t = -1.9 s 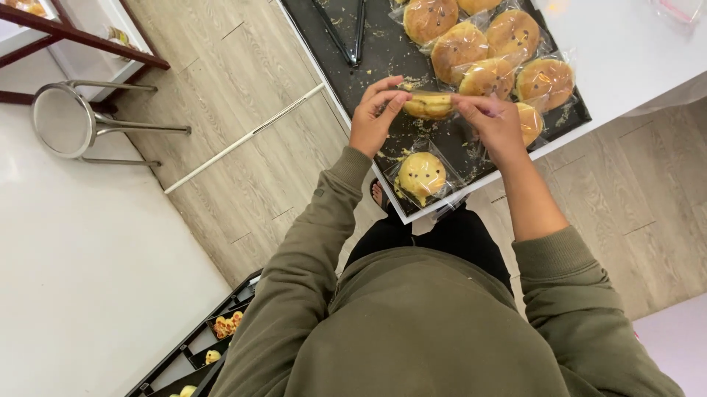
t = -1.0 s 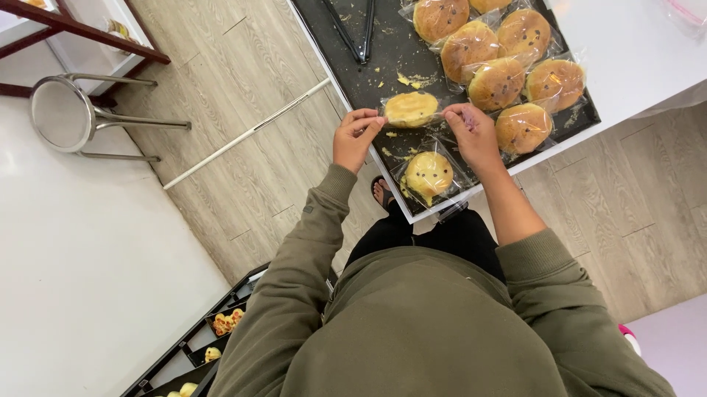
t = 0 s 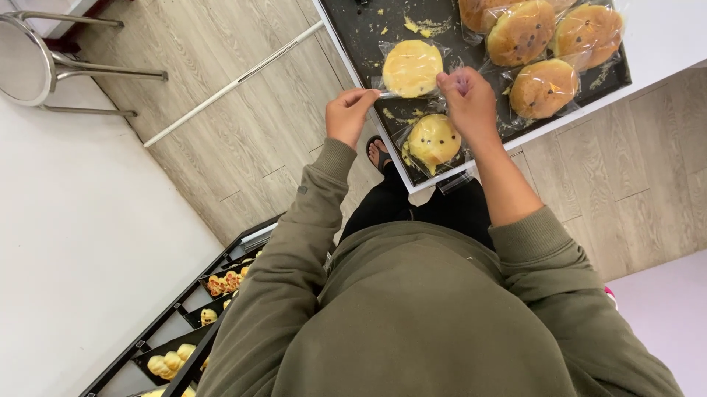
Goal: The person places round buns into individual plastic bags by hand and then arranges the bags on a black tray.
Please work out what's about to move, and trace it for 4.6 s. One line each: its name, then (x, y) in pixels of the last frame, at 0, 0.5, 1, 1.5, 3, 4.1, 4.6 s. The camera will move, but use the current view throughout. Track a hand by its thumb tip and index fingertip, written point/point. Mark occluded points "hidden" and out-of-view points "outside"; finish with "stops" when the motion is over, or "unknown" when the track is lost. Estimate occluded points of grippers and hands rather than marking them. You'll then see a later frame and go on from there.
bagged golden round bun: (412, 68) (414, 64) (428, 77) (618, 66) (588, 75) stops
bagged pale yellow round bun: (434, 140) (434, 140) (434, 140) hidden (436, 141) (433, 141) (486, 188)
bunch of clear plastic strips: (461, 84) (458, 77) (486, 87) (695, 63) (480, 147) (519, 203) (537, 213)
left hand: (377, 92)/(378, 91) (383, 93)/(373, 84) (409, 63)/(419, 48) (597, 59)/(591, 49) (425, 182)/(427, 170) (432, 168)/(427, 163) (460, 152)/(452, 145)
right hand: (440, 76)/(443, 90) (442, 68)/(452, 84) (451, 94)/(462, 69) (647, 51)/(652, 41) (459, 153)/(461, 153) (508, 189)/(497, 193) (494, 196)/(517, 175)

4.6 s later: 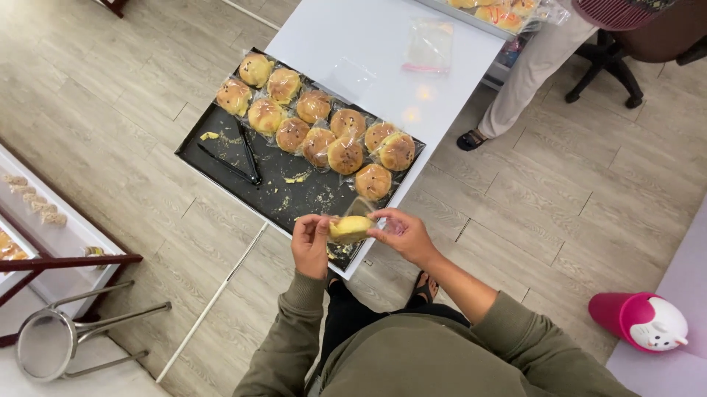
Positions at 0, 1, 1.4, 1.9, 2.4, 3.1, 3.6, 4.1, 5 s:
bagged pale yellow round bun: (351, 228) (303, 187) (284, 178) (286, 186) (289, 174) (317, 202) (307, 182) (317, 188) (308, 191)
bunch of clear plastic strips: (395, 227) (364, 193) (322, 194) (310, 178) (335, 199) (357, 201) (356, 198) (355, 212) (337, 219)
left hand: (327, 218)/(324, 217) (292, 166)/(299, 161) (291, 169)/(294, 155) (291, 185)/(296, 172) (295, 188)/(294, 178) (311, 196)/(308, 191) (293, 163)/(297, 165) (305, 179)/(309, 179) (288, 189)/(289, 179)
right hand: (361, 231)/(365, 212) (347, 181)/(352, 187) (304, 176)/(305, 169) (309, 164)/(304, 163) (309, 196)/(328, 182) (341, 195)/(336, 194) (345, 187)/(342, 184) (344, 200)/(341, 198) (331, 214)/(324, 216)

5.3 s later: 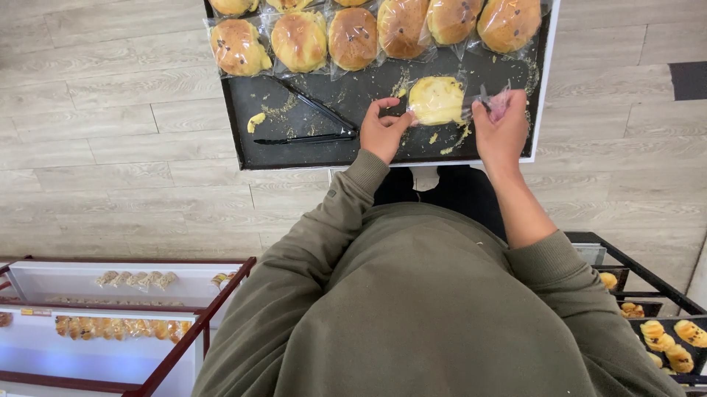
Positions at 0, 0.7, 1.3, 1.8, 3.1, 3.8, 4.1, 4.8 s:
bagged pale yellow round bun: (436, 100) (457, 103) (471, 56) stops
black baking tray: (381, 61) (381, 61) (381, 61) (381, 61) (381, 61) (381, 61) (377, 49) (364, 16)
bunch of clear plastic strips: (498, 105) (498, 102) (558, 90) (527, 65) (271, 225) (245, 228) hidden hidden
left hand: (411, 115)/(397, 104) (438, 98)/(435, 83) (455, 10)/outside (405, 157)/(404, 150) (230, 263)/(233, 253) (183, 226)/(194, 219) (274, 170)/(262, 145) (263, 156)/(240, 137)
right hand: (480, 105)/(494, 107) (487, 100)/(484, 90) (530, 85)/(551, 113) (486, 71)/(525, 85) (246, 227)/(262, 220) (213, 195)/(226, 212) (100, 120)/(136, 108) (433, 117)/(427, 143)

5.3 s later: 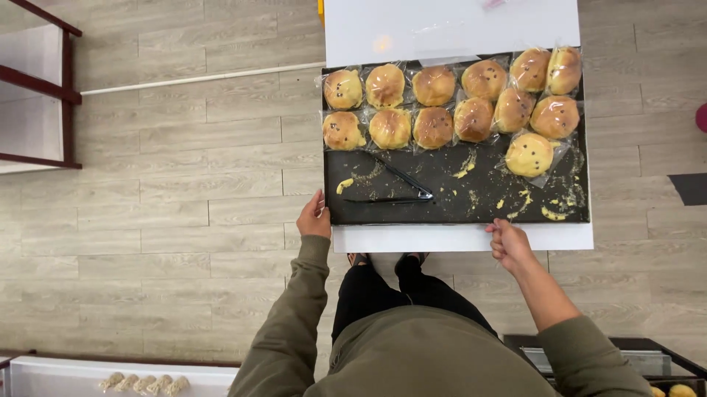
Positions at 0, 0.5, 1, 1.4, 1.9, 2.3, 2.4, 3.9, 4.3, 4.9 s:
left hand: (326, 210)/(319, 192) (308, 151)/(305, 133) (169, 55)/(170, 46) (311, 363)/(321, 375) outside outside outside outside outside unknown
right hand: (497, 221)/(488, 230) (322, 269)/(319, 268) outside (445, 384)/outside outside outside outside outside outside outside

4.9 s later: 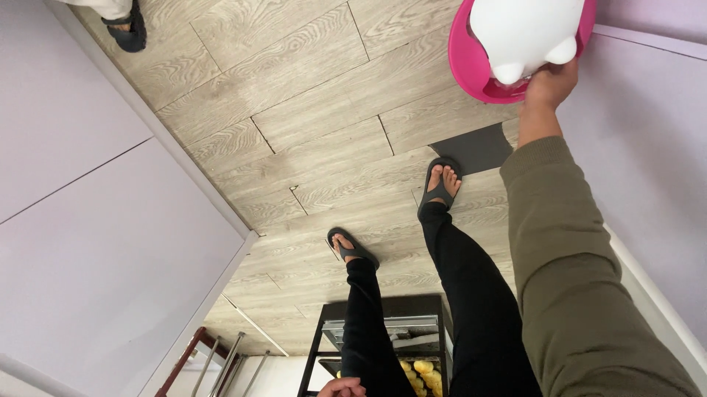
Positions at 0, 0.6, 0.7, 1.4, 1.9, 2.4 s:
white cat-face bin lid: (527, 29) (528, 40) (529, 43) (501, 51) (501, 51) hidden
right hand: (542, 63)/(549, 43) (521, 59)/(534, 40) (530, 55)/(537, 36) (507, 122)/(535, 73) (214, 342)/(220, 329) outside

